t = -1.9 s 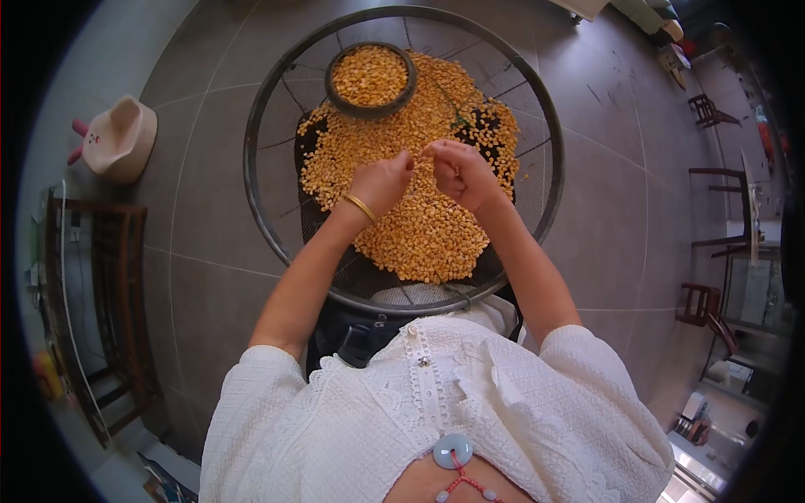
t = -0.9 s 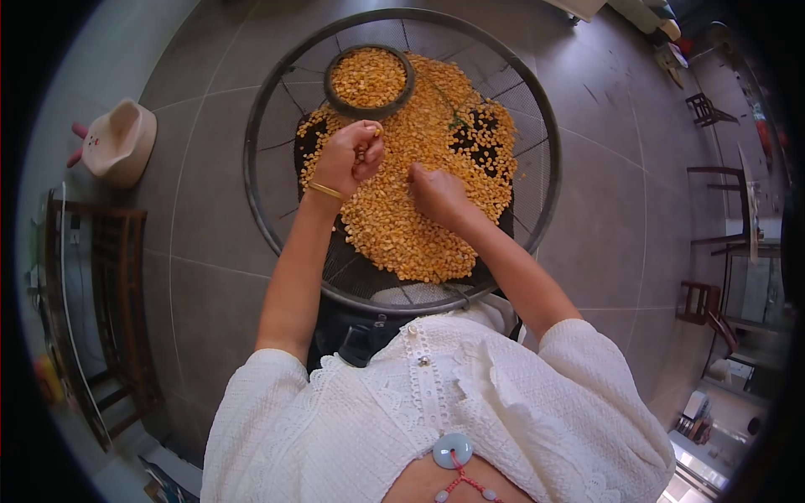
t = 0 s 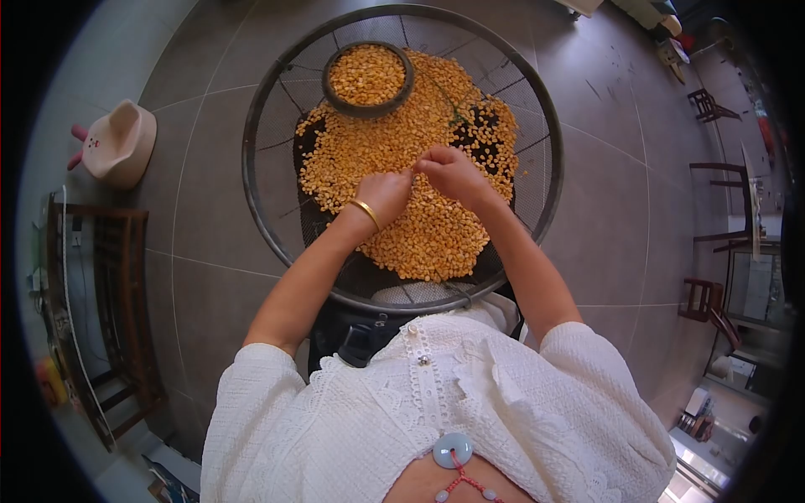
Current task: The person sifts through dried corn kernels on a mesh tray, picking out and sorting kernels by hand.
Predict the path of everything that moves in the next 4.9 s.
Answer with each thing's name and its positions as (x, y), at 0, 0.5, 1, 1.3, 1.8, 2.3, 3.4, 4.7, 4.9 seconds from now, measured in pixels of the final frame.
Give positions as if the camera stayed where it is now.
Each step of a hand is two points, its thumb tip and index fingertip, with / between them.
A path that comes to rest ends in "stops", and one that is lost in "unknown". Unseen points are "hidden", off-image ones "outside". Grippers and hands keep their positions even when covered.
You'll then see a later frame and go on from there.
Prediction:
handful of yellow corn kernels: (368, 150) (371, 151) hidden hidden hidden hidden (367, 173) hidden hidden
handful of yellow corn kernels: hidden hidden hidden hidden hidden (450, 163) (440, 162) (468, 150) (462, 154)
left hand: (405, 189)/(398, 184) (375, 125)/(381, 139) (417, 215)/(413, 206) (418, 202)/(415, 198) (392, 149)/(391, 167) (399, 187)/(389, 179) (364, 138)/(375, 152) (375, 37)/(373, 32) (365, 89)/(367, 84)
right hand: (419, 163)/(419, 170) (425, 193)/(425, 188) (433, 174)/(435, 173) (426, 172)/(427, 172) (401, 201)/(410, 200) (447, 129)/(440, 147) (437, 136)/(434, 149) (470, 120)/(454, 130) (442, 135)/(431, 142)

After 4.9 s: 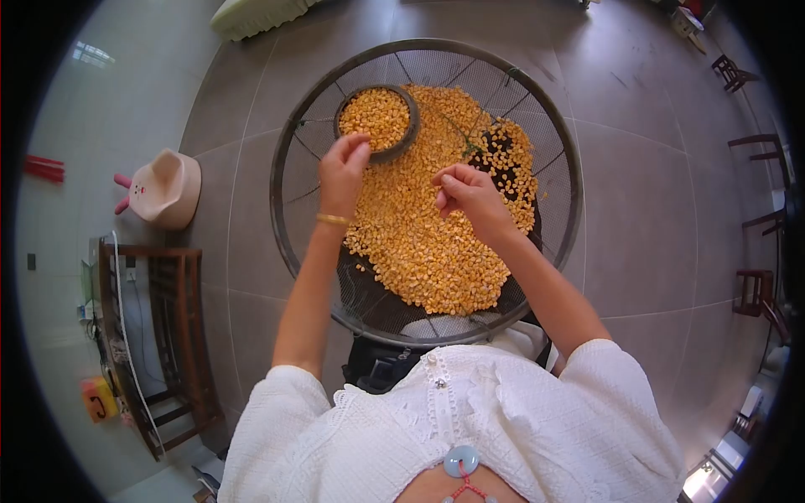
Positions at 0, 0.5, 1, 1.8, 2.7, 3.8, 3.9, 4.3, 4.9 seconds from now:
handful of yellow corn kernels: (466, 192) (455, 202) (446, 212) (448, 219) hidden hidden hidden hidden (451, 206)
left hand: (364, 143)/(367, 135) (393, 231)/(393, 223) (415, 245)/(418, 240) (420, 240)/(422, 237) (417, 246)/(418, 237) (432, 272)/(429, 264) (430, 274)/(429, 264) (405, 223)/(416, 229) (394, 221)/(387, 216)
right hand: (443, 176)/(435, 183) (432, 245)/(434, 238) (430, 192)/(427, 196) (426, 200)/(425, 206) (429, 210)/(425, 220) (439, 244)/(442, 237) (438, 241)/(440, 233) (438, 254)/(438, 244) (441, 177)/(435, 191)

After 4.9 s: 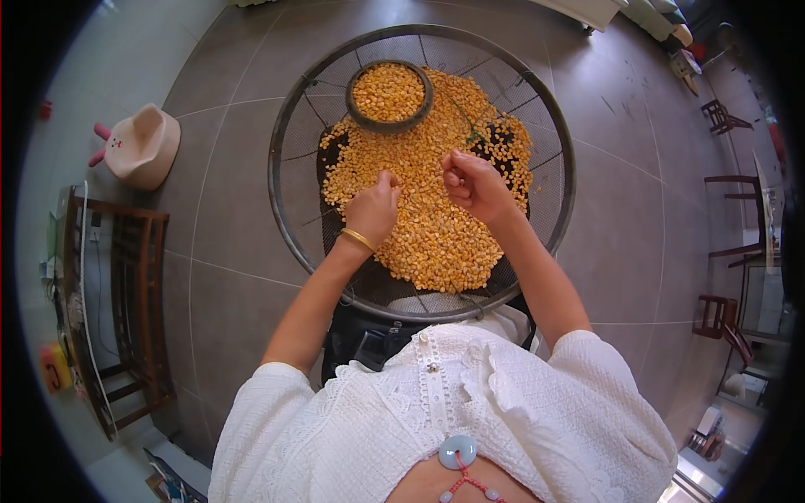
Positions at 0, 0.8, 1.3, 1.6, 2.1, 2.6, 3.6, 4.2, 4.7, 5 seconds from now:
handful of yellow corn kernels: hidden (369, 190) hidden hidden hidden hidden hidden hidden (391, 162) (391, 162)
left hand: (397, 191)/(389, 186) (376, 170)/(380, 175) (381, 149)/(385, 168) (406, 150)/(401, 143) (410, 151)/(410, 140) (404, 166)/(402, 156) (413, 142)/(411, 145) (422, 145)/(417, 144) (400, 145)/(403, 141) (409, 145)/(417, 148)
right hand: (456, 153)/(448, 164) (412, 188)/(411, 182) (422, 180)/(428, 177) (446, 122)/(440, 132) (441, 133)/(439, 138) (440, 155)/(441, 151) (441, 159)/(445, 155) (429, 144)/(432, 152) (420, 178)/(428, 174) (421, 177)/(427, 174)

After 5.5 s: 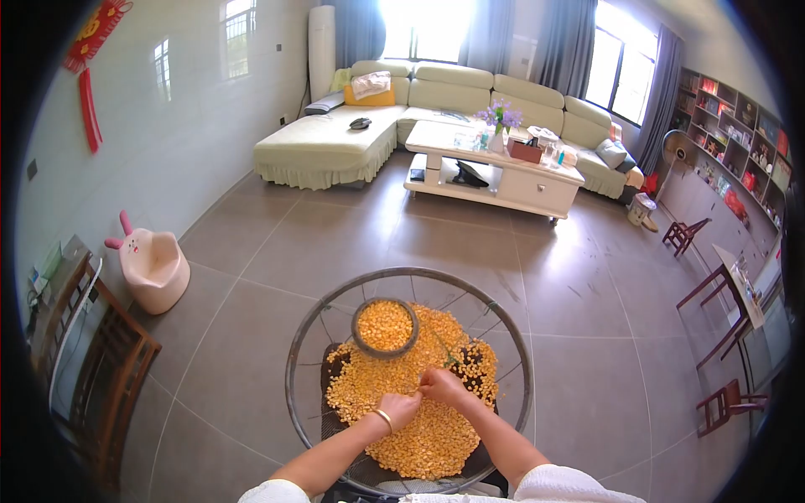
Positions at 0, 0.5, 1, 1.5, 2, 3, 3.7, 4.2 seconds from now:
left hand: (412, 408)/(414, 398) (395, 363)/(398, 371) (399, 396)/(399, 386) (393, 387)/(390, 380) (382, 388)/(380, 381) (390, 372)/(388, 366) (390, 384)/(389, 378) (385, 362)/(388, 366)
right hand: (421, 385)/(423, 384) (414, 394)/(417, 391) (435, 356)/(431, 362) (410, 397)/(412, 392) (429, 369)/(429, 371) (408, 372)/(410, 373) (411, 387)/(409, 376) (420, 366)/(415, 373)

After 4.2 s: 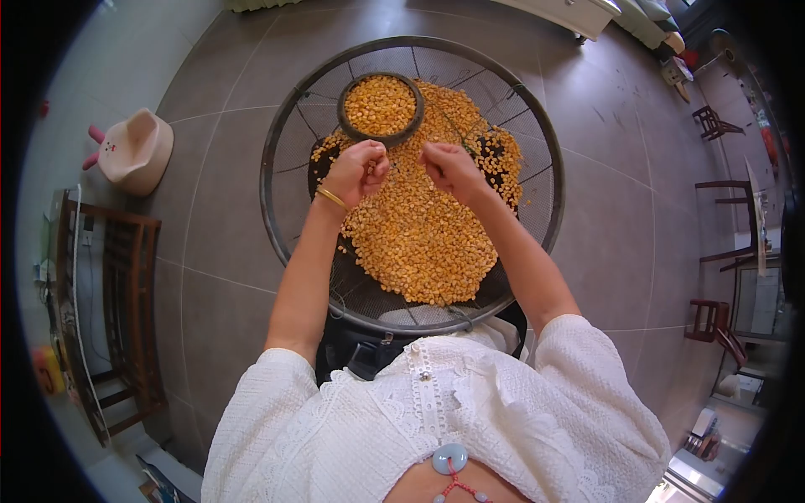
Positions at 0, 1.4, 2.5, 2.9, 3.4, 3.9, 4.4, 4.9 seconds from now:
handful of yellow corn kernels: (370, 169) (385, 172) (397, 180) (402, 183) hidden hidden hidden hidden
left hand: (380, 150)/(384, 155) (393, 153)/(396, 162) (425, 200)/(424, 187) (411, 166)/(416, 170) (419, 202)/(414, 189) (412, 166)/(414, 173) (418, 163)/(413, 175) (400, 196)/(400, 187)
right hand: (427, 155)/(420, 164) (452, 167)/(455, 171) (445, 166)/(447, 167) (441, 181)/(447, 175) (440, 172)/(444, 169) (435, 173)/(438, 172) (430, 182)/(436, 179) (434, 178)/(435, 173)

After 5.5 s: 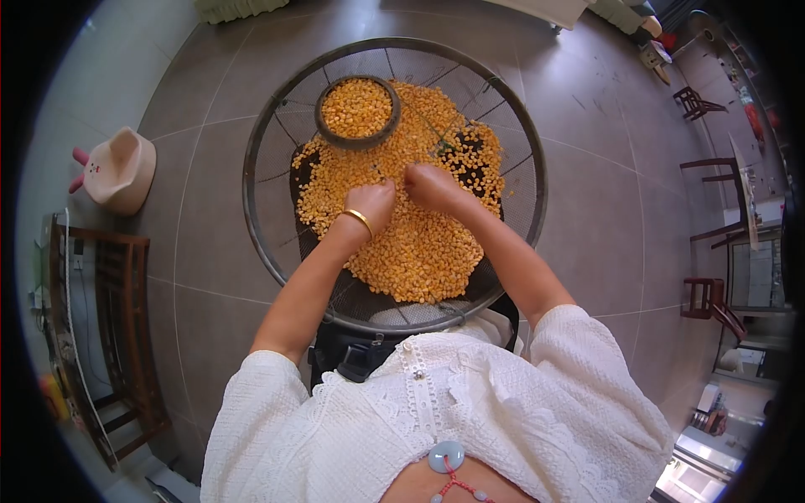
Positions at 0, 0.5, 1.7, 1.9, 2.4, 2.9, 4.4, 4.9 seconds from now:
left hand: (383, 203)/(383, 193) (372, 196)/(368, 188) (431, 202)/(428, 196) (465, 246)/(468, 238) (384, 168)/(393, 177) (392, 177)/(392, 179) (401, 196)/(394, 188) (369, 161)/(374, 168)
right hand: (411, 187)/(413, 185) (433, 207)/(440, 203) (473, 153)/(467, 168) (481, 149)/(472, 164) (444, 169)/(439, 179) (431, 173)/(434, 172) (436, 153)/(430, 166) (411, 194)/(412, 188)

